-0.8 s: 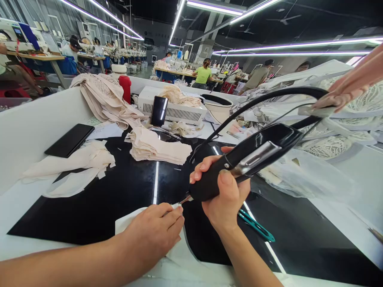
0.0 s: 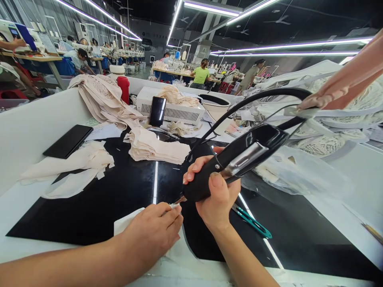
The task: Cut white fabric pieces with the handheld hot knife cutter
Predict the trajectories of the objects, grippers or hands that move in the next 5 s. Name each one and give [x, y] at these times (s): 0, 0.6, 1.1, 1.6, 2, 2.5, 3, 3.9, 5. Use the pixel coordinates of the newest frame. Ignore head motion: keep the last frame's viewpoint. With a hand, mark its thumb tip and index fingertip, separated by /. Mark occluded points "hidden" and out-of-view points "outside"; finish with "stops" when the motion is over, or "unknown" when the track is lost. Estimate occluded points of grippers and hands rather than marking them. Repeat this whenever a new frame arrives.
black handheld hot knife cutter: [235, 162] [239, 162] [304, 198] [319, 209] [310, 203] [301, 205] [310, 216] [268, 186] [280, 202]
white fabric piece: [150, 235] [148, 235] [149, 214] [143, 213] [142, 213] [141, 214] [141, 214] [146, 213] [144, 212]
left hand: [180, 231]/[179, 215] [179, 229]/[178, 216] [172, 212]/[176, 205] [185, 242]/[185, 234] [183, 241]/[183, 235] [184, 239]/[186, 235] [181, 241]/[184, 236] [175, 240]/[179, 235] [175, 241]/[176, 237]
right hand: [212, 169]/[213, 155] [213, 165]/[219, 154] [267, 200]/[263, 174] [277, 219]/[268, 184] [269, 210]/[264, 180] [261, 211]/[260, 183] [263, 222]/[262, 188] [231, 191]/[237, 170] [239, 208]/[242, 180]

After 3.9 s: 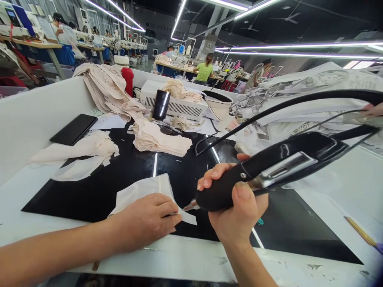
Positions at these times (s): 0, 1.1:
black handheld hot knife cutter: [268, 171] [278, 184]
right hand: [234, 174]/[240, 159] [241, 188]/[244, 167]

